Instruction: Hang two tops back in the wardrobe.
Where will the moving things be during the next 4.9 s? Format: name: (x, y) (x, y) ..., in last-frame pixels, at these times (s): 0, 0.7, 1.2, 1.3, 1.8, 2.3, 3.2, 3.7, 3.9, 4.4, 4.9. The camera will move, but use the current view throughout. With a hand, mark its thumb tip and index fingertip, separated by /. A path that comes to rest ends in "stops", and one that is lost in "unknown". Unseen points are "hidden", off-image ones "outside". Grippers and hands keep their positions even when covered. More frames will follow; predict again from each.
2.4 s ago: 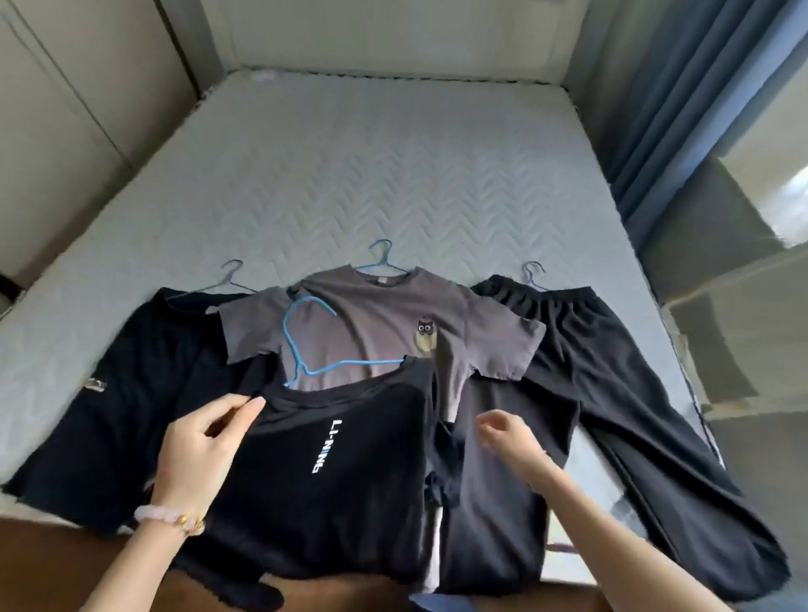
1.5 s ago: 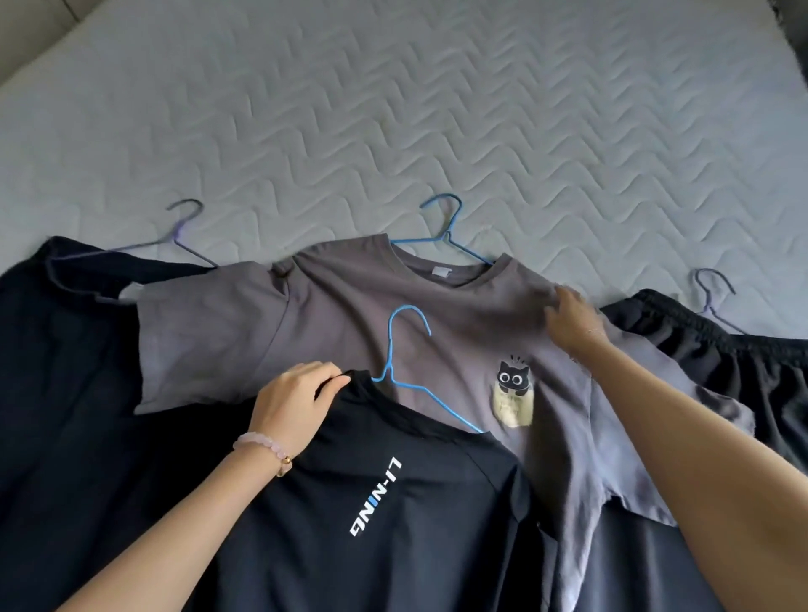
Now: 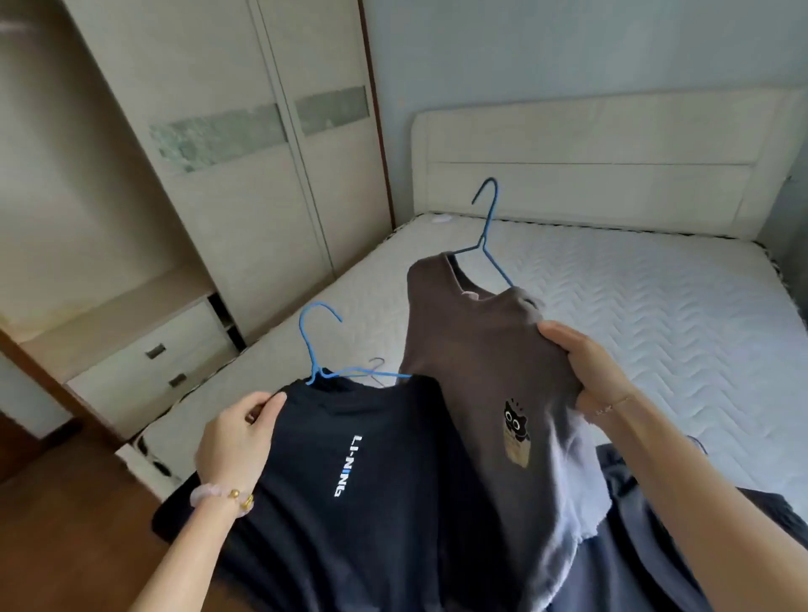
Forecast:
black Li-Ning T-shirt on a blue hanger: (335, 505) outside hidden hidden outside outside outside outside outside outside outside
gray cat-print T-shirt on a blue hanger: (505, 435) (276, 466) outside outside outside outside (14, 248) (16, 166) outside outside outside
right hand: (533, 325)/(519, 332) (127, 329)/(97, 340) outside outside outside outside (18, 211)/(15, 213) (1, 149)/(17, 155) outside outside outside

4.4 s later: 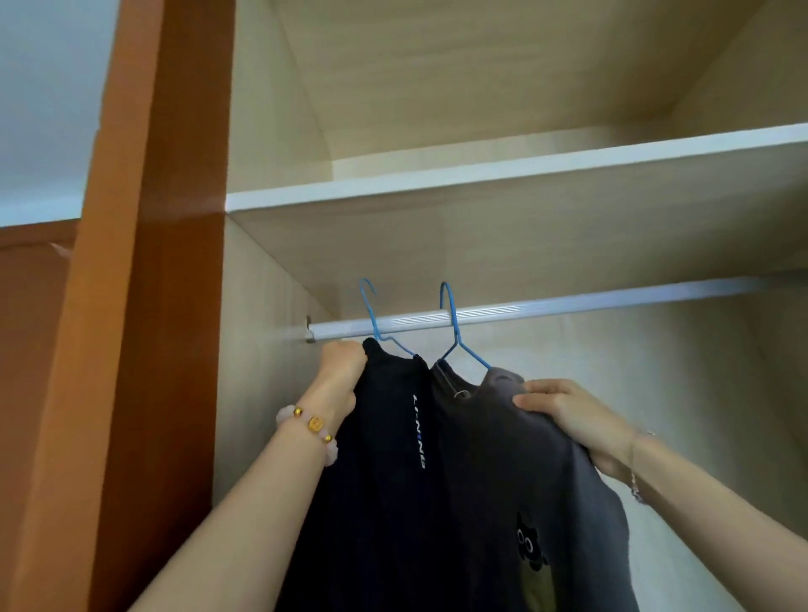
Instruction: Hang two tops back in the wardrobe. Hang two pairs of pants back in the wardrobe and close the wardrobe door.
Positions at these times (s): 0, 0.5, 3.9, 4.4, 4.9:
gray cat-print T-shirt on a blue hanger: (524, 505) (476, 504) hidden hidden hidden
left hand: (357, 361)/(369, 354) (366, 401)/(381, 404) unknown
right hand: (514, 405)/(509, 416) (497, 436)/(495, 452) unknown

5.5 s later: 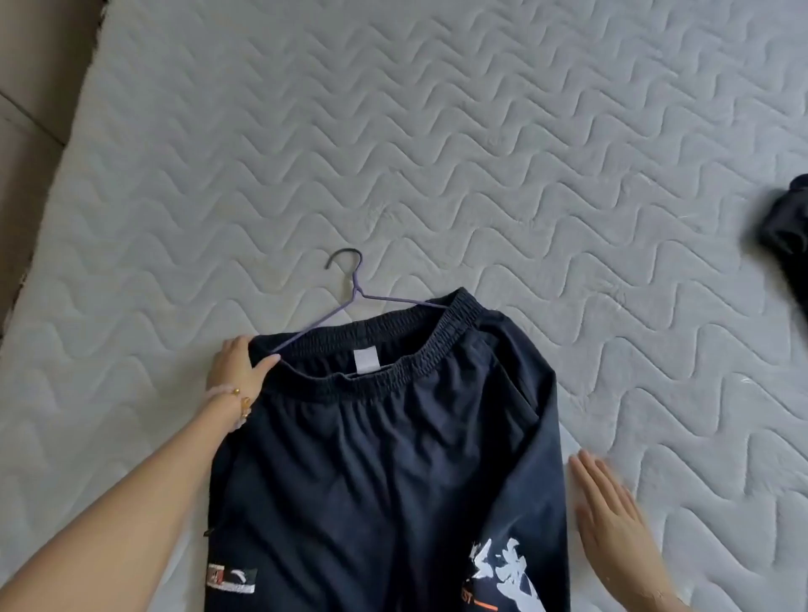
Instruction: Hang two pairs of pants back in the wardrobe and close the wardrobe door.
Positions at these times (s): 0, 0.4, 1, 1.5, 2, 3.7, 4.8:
navy printed shorts on a purple hanger: (385, 480) (387, 479) (390, 488) (365, 590) outside outside hidden
left hand: (274, 355)/(251, 343) (295, 316)/(287, 327) (296, 391)/(290, 350) (295, 459)/(294, 432) unknown
right hand: (580, 499)/(570, 459) (584, 506)/(574, 457) (581, 508)/(572, 457) (616, 562)/(590, 514) outside outside unknown

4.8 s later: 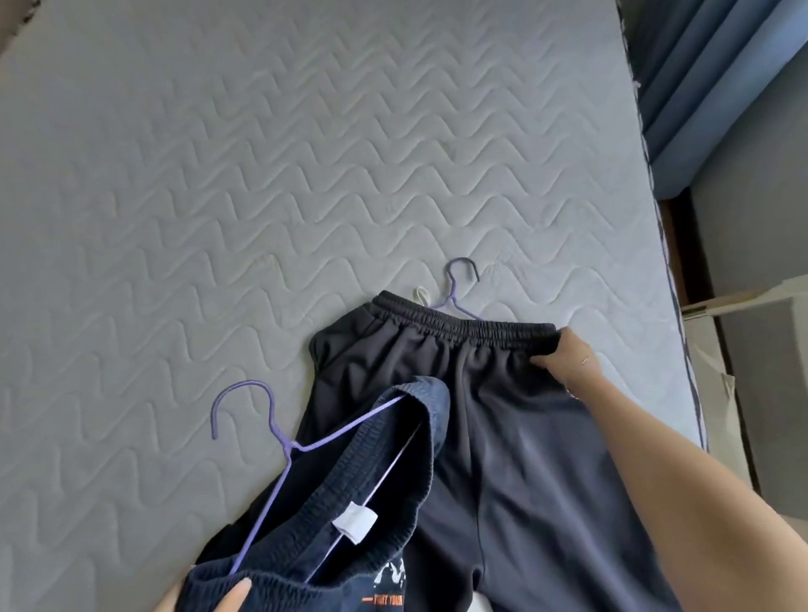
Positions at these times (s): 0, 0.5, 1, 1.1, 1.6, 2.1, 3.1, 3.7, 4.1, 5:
black long pants on a purple hanger: hidden hidden (521, 537) (501, 586) hidden hidden outside outside outside outside

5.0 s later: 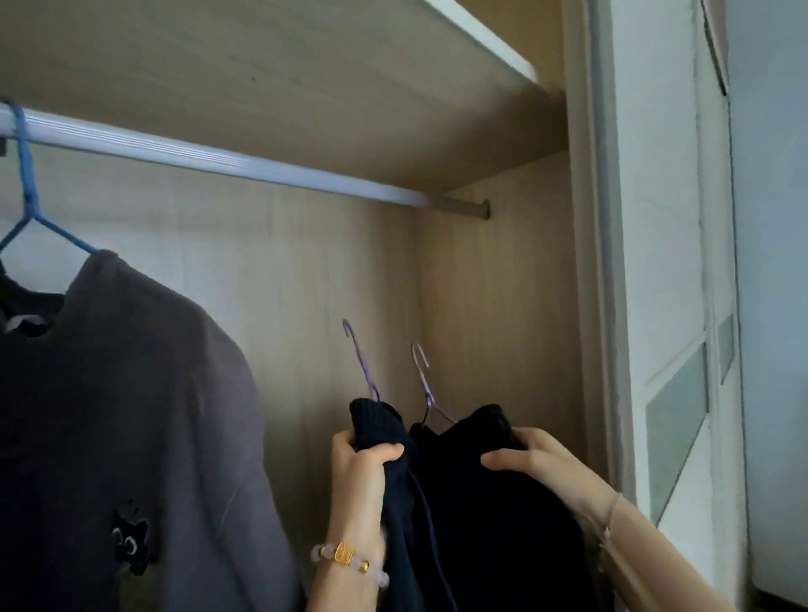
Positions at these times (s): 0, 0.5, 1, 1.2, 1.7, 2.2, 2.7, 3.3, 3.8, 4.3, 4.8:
navy printed shorts on a purple hanger: (401, 530) (322, 373) (288, 338) (305, 348) (301, 371) (273, 398) (289, 394) (294, 401) (301, 395) (308, 380) (318, 401)
black long pants on a purple hanger: (499, 530) (431, 352) (474, 294) (479, 300) (473, 303) (438, 344) (445, 354) (442, 364) (493, 333) (501, 311) (501, 311)
left hand: (401, 450)/(382, 432) (319, 272)/(315, 276) (301, 203)/(289, 210) (318, 239)/(303, 229) (309, 278)/(295, 259) (266, 291)/(254, 265) (303, 263)/(252, 232) (290, 266)/(275, 249) (290, 257)/(276, 248) (204, 252)/(224, 252) (35, 223)/outside
right hand: (475, 462)/(471, 459) (378, 299)/(374, 311) (378, 209)/(377, 216) (383, 233)/(396, 244) (375, 224)/(386, 233) (377, 275)/(373, 277) (380, 255)/(389, 257) (404, 263)/(409, 271) (372, 211)/(370, 188) (285, 277)/(298, 279) (307, 267)/(304, 281)

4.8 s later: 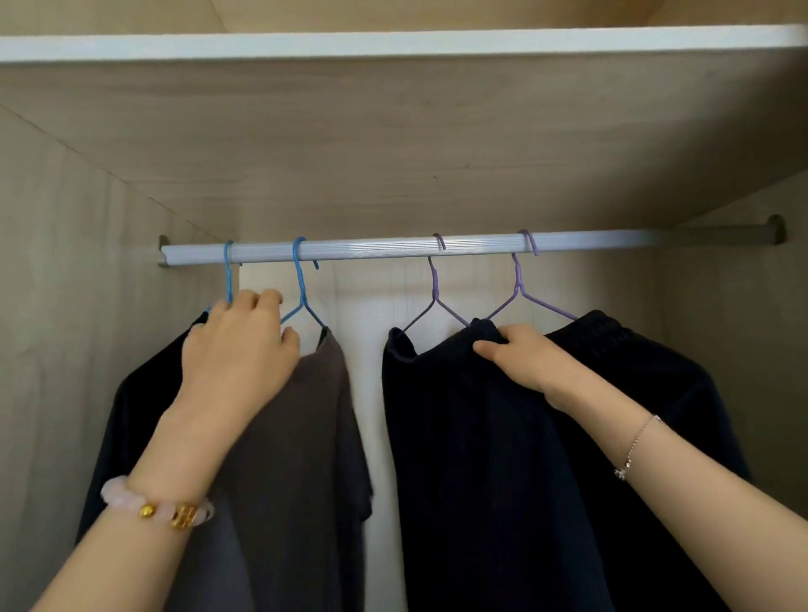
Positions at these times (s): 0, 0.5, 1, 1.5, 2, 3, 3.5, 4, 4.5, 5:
gray cat-print T-shirt on a blue hanger: (290, 492) (285, 491) outside (270, 459) stops
navy printed shorts on a purple hanger: (480, 480) (458, 459) outside outside hidden outside (752, 509) (680, 438) (672, 487) (660, 486)
black long pants on a purple hanger: (656, 442) (656, 442) (656, 442) (690, 487) (603, 544) (459, 527) (450, 468) (479, 447) (478, 482) (517, 483)
left hand: (284, 324)/(272, 301) (267, 376)/(282, 339) (344, 491)/(316, 426) (559, 399)/(560, 349) (653, 350)/(618, 375) (418, 470)/(426, 452) (409, 386)/(417, 385) (420, 360)/(432, 371) (427, 365)/(442, 381) (495, 351)/(473, 342)
right hand: (473, 339)/(475, 351) (468, 306)/(474, 314) (594, 490)/(572, 508) outside unknown

